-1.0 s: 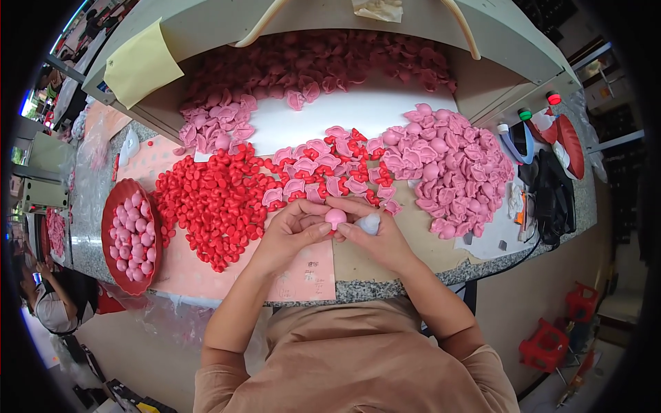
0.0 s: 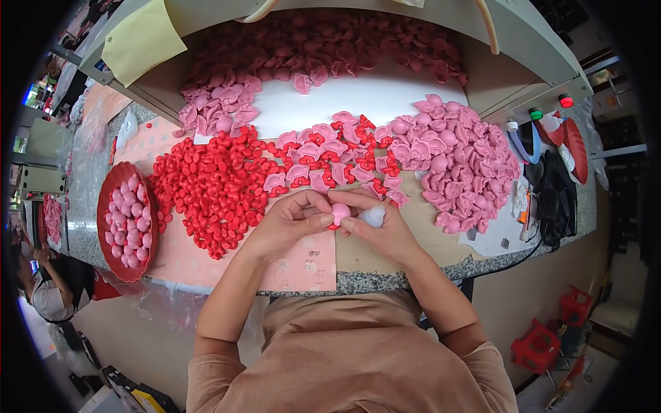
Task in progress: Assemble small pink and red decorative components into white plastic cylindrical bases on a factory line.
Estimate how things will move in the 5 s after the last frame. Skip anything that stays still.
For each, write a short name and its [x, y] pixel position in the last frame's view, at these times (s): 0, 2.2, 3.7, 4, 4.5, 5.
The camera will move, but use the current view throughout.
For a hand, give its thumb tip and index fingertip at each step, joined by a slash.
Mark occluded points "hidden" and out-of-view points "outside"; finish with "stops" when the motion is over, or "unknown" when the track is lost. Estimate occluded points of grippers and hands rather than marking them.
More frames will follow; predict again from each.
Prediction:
small translucent glue bottle: [373, 216] [392, 204] [378, 215] [376, 215] [375, 216] [366, 224]
round pink ornament with red bow: [340, 214] [353, 205] [345, 212] [343, 211] stops
left hand: [328, 217]/[329, 212] [346, 213]/[344, 208] [335, 216]/[336, 210] [333, 215]/[332, 211] [332, 214]/[332, 210] [334, 217]/[330, 198]
right hand: [345, 222]/[334, 195] [359, 208]/[355, 180] [350, 221]/[338, 195] [348, 221]/[336, 196] [346, 220]/[335, 195] [342, 224]/[353, 173]

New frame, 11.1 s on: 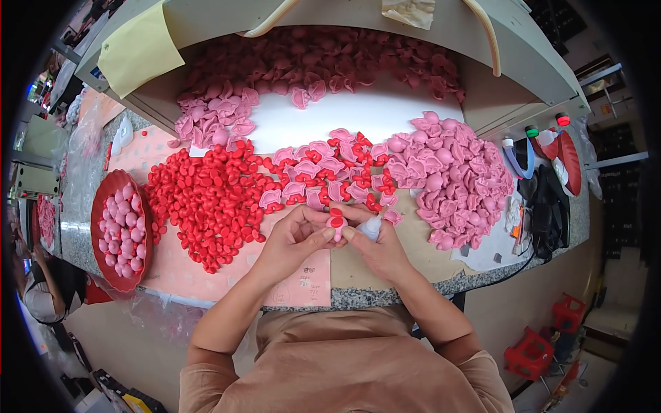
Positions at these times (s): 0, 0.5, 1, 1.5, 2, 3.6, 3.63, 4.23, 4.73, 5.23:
small translucent glue bottle: [370, 227] [369, 228] [373, 228] [366, 227] [369, 227] [379, 242] [379, 244] [390, 265] [413, 242] [360, 240]
round pink ornament with red bow: [337, 223] [336, 223] [339, 224] [333, 223] [335, 222] [194, 207] [172, 210] hidden hidden hidden
pink half shell with red bow: hidden hidden hidden hidden hidden hidden hidden [372, 206] [368, 215] [309, 208]
left hand: [328, 230]/[331, 222] [327, 231]/[330, 222] [330, 231]/[333, 221] [325, 230]/[326, 219] [327, 230]/[330, 220] [192, 213]/[183, 195] [174, 212]/[162, 198] [308, 212]/[308, 185] [368, 231]/[366, 202] [305, 214]/[312, 183]
right hand: [343, 232]/[334, 210] [343, 232]/[334, 210] [346, 233]/[336, 211] [341, 230]/[332, 208] [342, 231]/[334, 209] [361, 234]/[349, 216] [361, 236]/[349, 218] [370, 264]/[379, 242] [391, 244]/[399, 234] [340, 249]/[343, 232]

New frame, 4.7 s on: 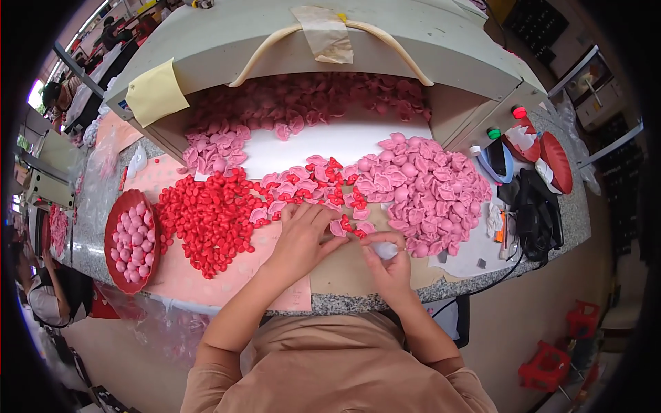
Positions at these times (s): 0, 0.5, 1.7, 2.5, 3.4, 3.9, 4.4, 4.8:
small translucent glue bottle: [384, 249] [330, 245] [345, 213] hidden [342, 217] stops
pink half shell with red bow: [341, 226] [288, 220] [299, 228] stops
left hand: [342, 240]/[338, 215] [283, 223]/[291, 200] [283, 217]/[306, 212] [283, 219]/[304, 215] stops
right hand: [364, 252]/[371, 242] [314, 254]/[315, 238] [336, 216]/[348, 206] unknown

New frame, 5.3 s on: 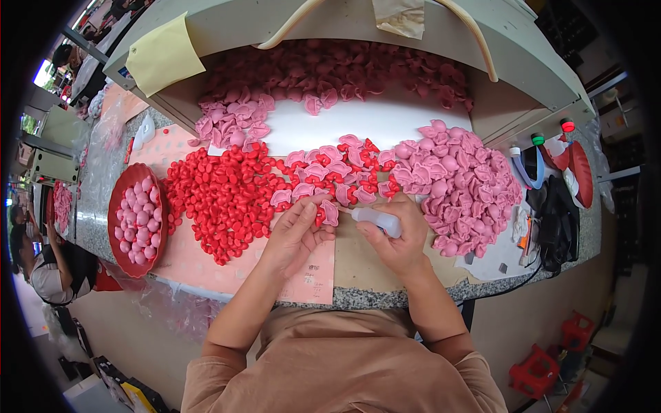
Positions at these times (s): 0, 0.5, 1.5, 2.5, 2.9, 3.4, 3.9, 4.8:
left hand: [309, 204]/[326, 196] [306, 206]/[320, 191] [311, 210]/[319, 187] [317, 214]/[320, 188] stops

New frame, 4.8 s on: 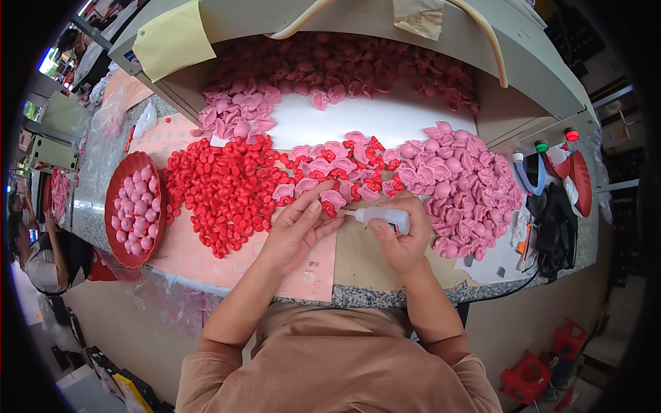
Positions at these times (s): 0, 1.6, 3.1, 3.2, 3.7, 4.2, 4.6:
small translucent glue bottle: [384, 218] [445, 251] [417, 266] [409, 264] [391, 255] stops
pink half shell with red bow: [332, 202] [329, 210] [351, 229] [353, 232] [353, 236] [357, 241] [360, 242]
plain pink half shell: hidden hidden [393, 250] [380, 247] [361, 237] [365, 240] [366, 242]
left hand: [317, 204]/[328, 184] [307, 206]/[327, 192] [333, 222]/[352, 214] [336, 225]/[355, 218] [342, 229]/[360, 222] [347, 238]/[359, 228] [347, 240]/[353, 234]
right hand: [367, 223]/[384, 209] [440, 241]/[447, 231] [395, 261]/[396, 241] [383, 259]/[386, 237] [362, 252]/[365, 227] [368, 252]/[370, 229] [364, 256]/[364, 228]

